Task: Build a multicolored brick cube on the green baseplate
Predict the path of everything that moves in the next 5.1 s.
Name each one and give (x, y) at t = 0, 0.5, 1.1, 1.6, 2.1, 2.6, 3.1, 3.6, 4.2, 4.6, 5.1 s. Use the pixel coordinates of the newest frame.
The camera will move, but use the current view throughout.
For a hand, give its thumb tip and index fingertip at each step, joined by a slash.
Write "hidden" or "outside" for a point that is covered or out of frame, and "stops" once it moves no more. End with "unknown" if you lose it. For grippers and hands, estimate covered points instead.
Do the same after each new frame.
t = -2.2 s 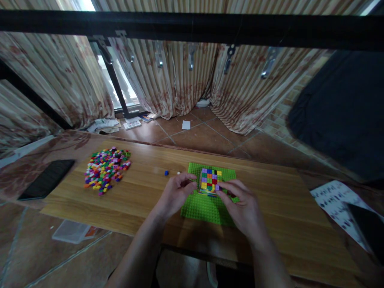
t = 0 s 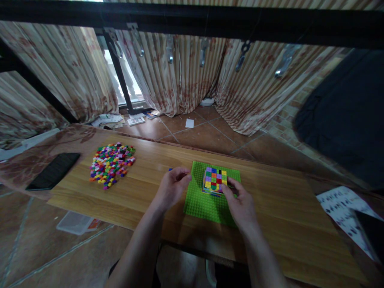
small lime green brick: (178, 184) (178, 184) (178, 184) (178, 184) (178, 184) (178, 184) (207, 191) (226, 196) (229, 188) (226, 186) (228, 184)
left hand: (194, 177)/(193, 176) (196, 180)/(197, 180) (161, 174)/(165, 171) (168, 175)/(173, 174) (172, 188)/(180, 187) (176, 185)/(181, 187) (206, 196)/(206, 191) (226, 204)/(227, 200) (224, 208)/(224, 207) (204, 184)/(203, 182) (204, 184)/(202, 182)
right hand: (222, 184)/(222, 179) (222, 183)/(222, 180) (248, 180)/(245, 179) (245, 181)/(244, 179) (242, 181)/(241, 179) (241, 181)/(241, 179) (221, 191)/(220, 185) (227, 199)/(227, 194) (229, 190)/(230, 187) (224, 188)/(223, 186) (228, 187)/(228, 185)

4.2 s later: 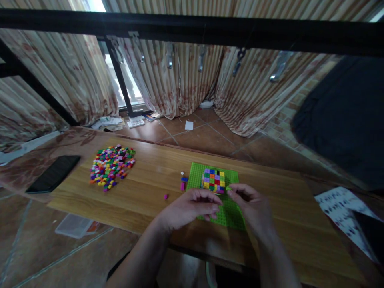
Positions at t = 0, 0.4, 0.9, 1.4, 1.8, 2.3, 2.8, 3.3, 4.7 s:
small lime green brick: (227, 189) (224, 187) (226, 186) (226, 185) (224, 186) (222, 185) (221, 182) stops
left hand: (222, 208)/(223, 207) (202, 185)/(201, 184) (203, 185)/(201, 184) (204, 186)/(202, 185) (204, 186)/(202, 185) (204, 186)/(202, 185) (204, 186)/(202, 185) (204, 186)/(202, 185) (227, 217)/(227, 219)
right hand: (227, 191)/(229, 188) (223, 190)/(222, 187) (227, 188)/(227, 187) (230, 189)/(224, 184) (228, 190)/(224, 180) (226, 189)/(221, 186) (225, 185)/(226, 181) (221, 181)/(223, 178) (230, 192)/(229, 188)

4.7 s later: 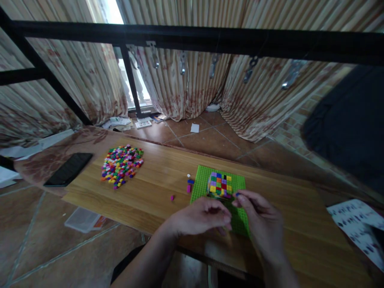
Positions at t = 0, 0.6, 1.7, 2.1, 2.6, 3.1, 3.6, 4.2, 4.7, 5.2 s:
small blue brick: (237, 195) (235, 195) (225, 196) (225, 196) (228, 192) stops
left hand: (235, 222)/(234, 224) (232, 253)/(235, 246) (235, 250)/(234, 236) (235, 256)/(237, 243) (233, 250)/(235, 242) (211, 192)/(211, 194) (212, 188)/(214, 185) (174, 197)/(172, 195) (177, 186)/(180, 190) (184, 179)/(192, 175)
right hand: (238, 197)/(237, 193) (235, 197)/(235, 193) (228, 195)/(228, 196) (227, 195)/(227, 195) (232, 192)/(233, 190) (232, 188)/(234, 180) (225, 189)/(228, 179) (241, 186)/(243, 183) (237, 187)/(239, 184) (233, 190)/(231, 187)

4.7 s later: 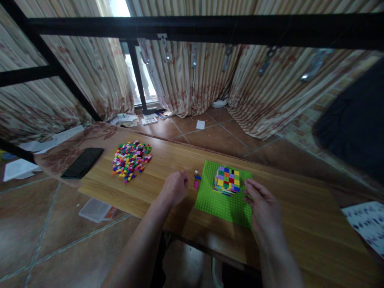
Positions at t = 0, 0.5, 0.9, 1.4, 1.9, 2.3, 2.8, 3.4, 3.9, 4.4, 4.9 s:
long blue brick: (197, 178) (197, 178) (198, 178) (192, 182) (186, 185) (185, 185) (184, 183) (180, 179) stops
long magenta brick: (196, 185) (196, 185) hidden hidden hidden hidden hidden (174, 183) stops
left hand: (185, 181)/(188, 185) (191, 174)/(199, 171) (191, 172)/(193, 175) (170, 172)/(173, 172) (164, 175)/(167, 176) (146, 165)/(146, 161) (158, 172)/(155, 165) (169, 173)/(171, 168) (224, 184)/(220, 165) (243, 204)/(235, 173) (235, 201)/(236, 176)
right hand: (246, 184)/(247, 180) (243, 187)/(240, 184) (198, 194)/(194, 182) (194, 185)/(186, 181) (184, 189)/(182, 183) (185, 187)/(180, 186) (184, 186)/(179, 184) (180, 182)/(176, 176) (266, 232)/(255, 220) (269, 240)/(272, 225) (273, 244)/(271, 227)

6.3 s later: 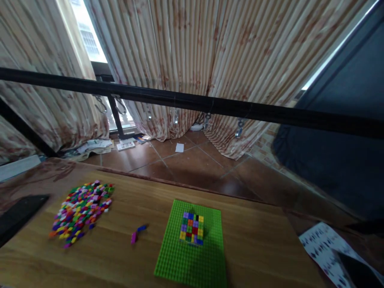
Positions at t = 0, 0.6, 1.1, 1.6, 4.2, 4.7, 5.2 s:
green baseplate with multicolored brick cube: (193, 240) (193, 240) (193, 240) (193, 240) (183, 246) (184, 252) (184, 261)
small blue brick: (199, 242) (199, 242) (199, 242) (199, 242) hidden (188, 249) hidden
small lime green brick: (200, 233) (200, 233) (200, 233) (200, 233) hidden (189, 238) hidden

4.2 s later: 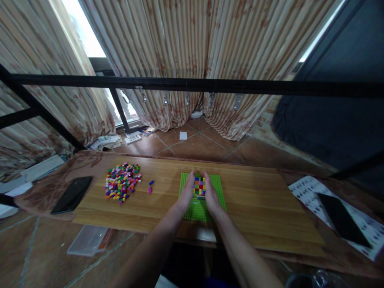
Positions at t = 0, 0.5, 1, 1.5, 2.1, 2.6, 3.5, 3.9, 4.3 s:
green baseplate with multicolored brick cube: (201, 195) (202, 196) (204, 197) (217, 197) (228, 204) (232, 206) (220, 246) (220, 242) (202, 204)
left hand: (193, 174)/(196, 171) (185, 183)/(193, 178) (215, 198)/(203, 179) (263, 234)/(236, 194) (216, 216)/(211, 201) (189, 218)/(191, 210) (203, 277)/(208, 253) (202, 271)/(206, 248) (191, 220)/(192, 212)
right hand: (208, 177)/(203, 171) (214, 188)/(207, 179) (231, 189)/(217, 178) unknown

